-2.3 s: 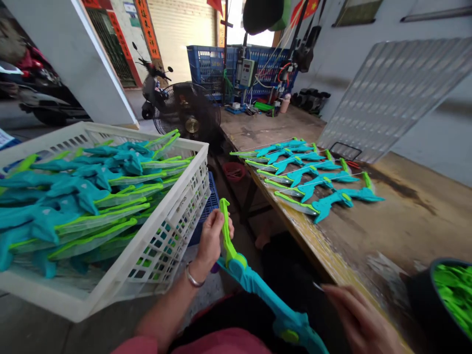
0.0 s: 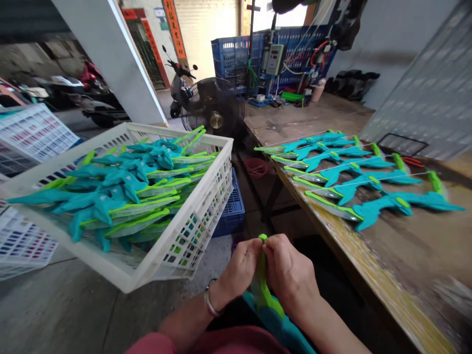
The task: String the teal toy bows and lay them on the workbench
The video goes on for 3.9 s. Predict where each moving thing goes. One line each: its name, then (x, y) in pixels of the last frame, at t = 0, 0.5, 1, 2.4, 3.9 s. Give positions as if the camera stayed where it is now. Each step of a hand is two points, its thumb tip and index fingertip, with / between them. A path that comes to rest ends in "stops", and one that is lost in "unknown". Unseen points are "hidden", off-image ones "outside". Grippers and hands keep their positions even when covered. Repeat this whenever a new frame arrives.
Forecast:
teal and green toy bow: (288, 331) (262, 280) (271, 302) (341, 350) (300, 330)
white bowstring: hidden (283, 245) (295, 280) (302, 271) (285, 270)
left hand: (261, 239)/(265, 260) (275, 243)/(278, 246) (293, 255)/(287, 260) (295, 247)/(288, 254) (287, 252)/(284, 260)

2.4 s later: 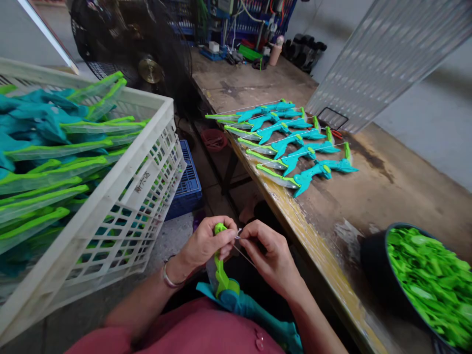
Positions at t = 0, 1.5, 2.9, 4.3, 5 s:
teal and green toy bow: (271, 325) (238, 317) (248, 337) (364, 209) (352, 188)
white bowstring: (244, 255) (228, 257) (233, 263) (324, 175) (278, 185)
left hand: (239, 231)/(234, 237) (231, 237)/(228, 244) (237, 237)/(231, 247) (244, 167)/(244, 180) (274, 164)/(279, 170)
right hand: (241, 239)/(242, 245) (237, 246)/(226, 238) (236, 246)/(231, 243) (266, 311)/(253, 307) (282, 282)/(275, 286)

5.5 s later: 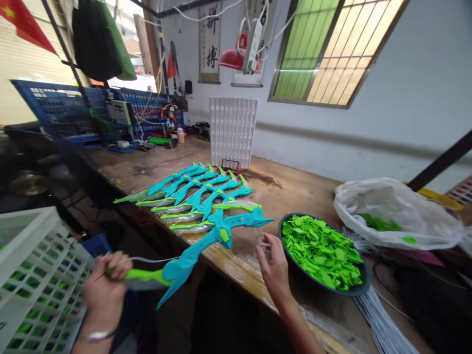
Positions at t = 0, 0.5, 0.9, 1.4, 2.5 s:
teal and green toy bow: (221, 234) (207, 282) outside outside (209, 277)
white bowstring: (159, 261) (153, 311) outside outside (173, 272)
left hand: (113, 249)/(104, 266) (96, 308)/(97, 321) (147, 323)/(165, 303) (1, 261)/(36, 268) outside/(185, 326)
right hand: (257, 246)/(262, 236) (251, 246)/(255, 236) (220, 273)/(225, 255) (203, 302)/(223, 252) (247, 223)/(248, 227)

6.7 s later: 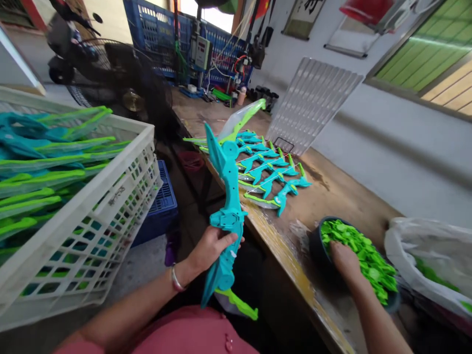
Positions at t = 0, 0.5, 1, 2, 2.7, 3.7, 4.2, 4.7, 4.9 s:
teal and green toy bow: (230, 220) (238, 223) (223, 240) (235, 259) (234, 260) (227, 264) (213, 213) (217, 207) (220, 204)
green hexagonal plastic cap: hidden hidden hidden (240, 256) (239, 256) (228, 259) hidden hidden hidden
left hand: (240, 233)/(241, 228) (235, 243)/(243, 236) (222, 249)/(225, 250) (236, 268)/(232, 267) (242, 265)/(232, 268) (237, 255)/(228, 268) (215, 197)/(233, 207) unknown
right hand: (330, 247)/(324, 250) (338, 237)/(338, 240) (356, 258)/(365, 265) (242, 270)/(236, 263) (241, 277)/(233, 262) (274, 305)/(268, 291) (328, 254)/(326, 253) (326, 252)/(327, 250) (336, 246)/(335, 242)

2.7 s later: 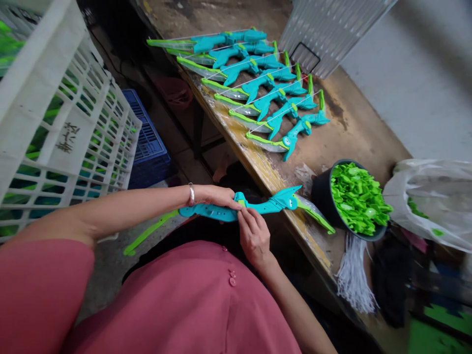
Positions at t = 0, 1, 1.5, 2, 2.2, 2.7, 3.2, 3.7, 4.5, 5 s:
teal and green toy bow: (236, 207) (228, 212) (207, 158) (211, 149) (214, 143) (240, 196) (233, 207) stops
green hexagonal plastic cap: (241, 204) (229, 207) hidden hidden hidden hidden hidden hidden hidden hidden
green hexagonal plastic cap: hidden hidden hidden hidden (355, 196) (298, 203) (239, 205) (238, 210) stops
left hand: (244, 211)/(234, 213) (239, 204)/(229, 214) (207, 134)/(234, 150) unknown
right hand: (243, 222)/(235, 210) (276, 247)/(272, 237) (334, 199)/(332, 198) (333, 196)/(334, 195) (350, 192)/(346, 188) (302, 204)/(300, 193) (243, 206)/(245, 206) (243, 209)/(244, 211) (241, 208)/(246, 201) (239, 206)/(244, 197)

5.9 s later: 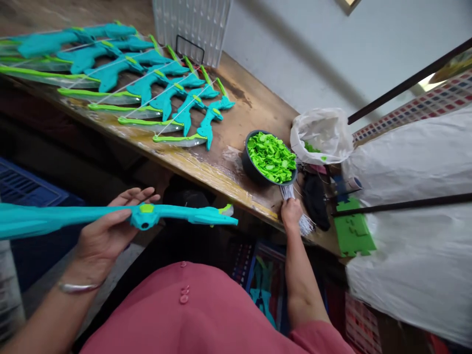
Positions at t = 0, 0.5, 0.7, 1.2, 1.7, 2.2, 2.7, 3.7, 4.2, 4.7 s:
teal and green toy bow: (145, 214) (154, 235) (158, 237) (180, 240) (171, 250) (163, 249) (75, 228) (80, 241) (111, 230) (167, 247)
white bowstring: hidden (288, 205) (288, 206) (182, 201) (168, 227) (171, 220) (275, 187) (219, 175) (238, 204) (258, 231)
green hexagonal plastic cap: (145, 225) (153, 239) (158, 240) (181, 243) (173, 256) (161, 255) (75, 233) (79, 243) (104, 232) (167, 253)
left hand: (136, 208)/(141, 192) (154, 222)/(165, 214) (160, 225)/(166, 212) (184, 227)/(188, 222) (177, 241)/(176, 246) (153, 237)/(160, 237) (46, 218)/(39, 212) (54, 230)/(33, 239) (33, 213)/(49, 183) outside/(13, 250)
right hand: (285, 201)/(285, 201) (287, 200)/(288, 202) (286, 194)/(287, 199) (182, 263)/(184, 270) (195, 168)/(191, 170) (241, 148)/(244, 148) (288, 193)/(281, 186) (220, 174)/(215, 176) (232, 190)/(231, 196) (260, 210)/(262, 214)

